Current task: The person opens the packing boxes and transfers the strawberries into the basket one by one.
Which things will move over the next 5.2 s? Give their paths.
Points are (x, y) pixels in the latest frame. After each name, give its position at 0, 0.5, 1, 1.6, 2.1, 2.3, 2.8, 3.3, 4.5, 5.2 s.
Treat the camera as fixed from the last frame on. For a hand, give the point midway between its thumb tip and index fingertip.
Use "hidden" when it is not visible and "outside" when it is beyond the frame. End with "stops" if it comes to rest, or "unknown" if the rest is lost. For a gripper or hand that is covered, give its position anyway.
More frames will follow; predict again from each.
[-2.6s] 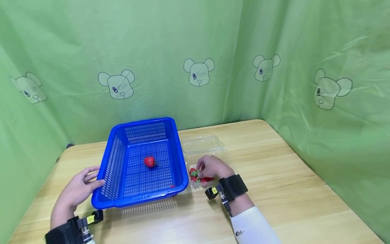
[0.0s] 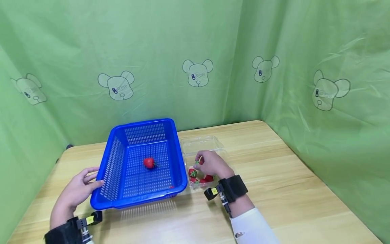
red strawberry with green leaves: (200, 161) (200, 158) (199, 156) (199, 156) (198, 154) (198, 154) (198, 154) (196, 153) (192, 153) (189, 153)
right hand: (205, 165) (204, 161) (203, 159) (202, 158) (202, 156) (202, 155) (201, 155) (200, 154) (196, 154) (192, 155)

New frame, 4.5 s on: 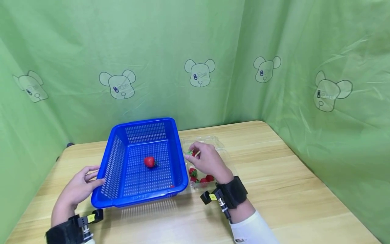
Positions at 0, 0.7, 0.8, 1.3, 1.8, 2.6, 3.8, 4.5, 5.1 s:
red strawberry with green leaves: (193, 152) (190, 153) (190, 153) (189, 153) (186, 155) (183, 157) (179, 161) (175, 163) (174, 165)
right hand: (197, 154) (193, 154) (194, 154) (193, 154) (191, 155) (188, 157) (183, 161) (180, 164) (179, 166)

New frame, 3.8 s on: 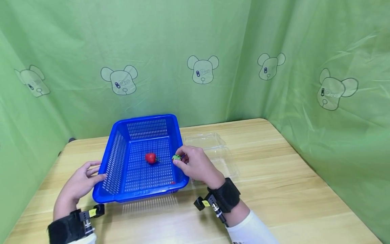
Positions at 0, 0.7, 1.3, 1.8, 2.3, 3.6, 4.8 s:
red strawberry with green leaves: (180, 158) (177, 161) (175, 162) (174, 164) (168, 177) stops
right hand: (185, 159) (182, 161) (180, 163) (180, 165) (181, 163) (196, 154) (219, 171)

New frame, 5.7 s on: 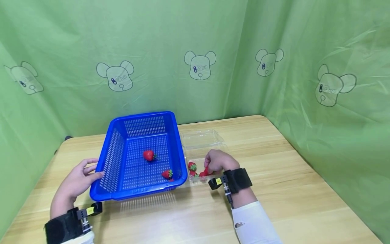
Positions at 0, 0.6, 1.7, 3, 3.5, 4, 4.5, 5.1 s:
red strawberry with green leaves: (207, 171) (206, 169) (205, 165) (202, 161) (200, 159) (200, 158) stops
right hand: (218, 170) (216, 168) (215, 165) (211, 161) (209, 159) (209, 158) stops

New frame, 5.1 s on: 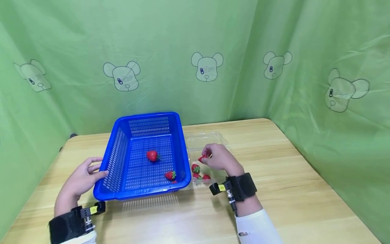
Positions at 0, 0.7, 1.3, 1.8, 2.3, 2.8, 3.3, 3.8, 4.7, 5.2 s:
red strawberry with green leaves: (203, 158) (203, 157) (201, 157) (200, 156) (199, 155) (197, 155) (196, 155) (195, 155) (188, 158) (184, 158)
right hand: (211, 159) (211, 158) (210, 157) (208, 155) (207, 154) (206, 155) (205, 155) (203, 155) (196, 158) (193, 158)

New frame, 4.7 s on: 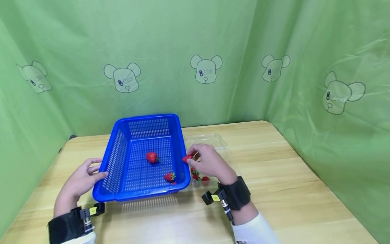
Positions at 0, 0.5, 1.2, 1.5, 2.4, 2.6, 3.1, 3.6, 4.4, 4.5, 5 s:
red strawberry with green leaves: (188, 159) (184, 160) (182, 158) (182, 157) (180, 157) (179, 159) (176, 161) (174, 161) (128, 188) stops
right hand: (196, 159) (193, 159) (191, 158) (191, 157) (189, 156) (187, 158) (185, 160) (183, 160) (183, 158) (184, 158) (187, 155)

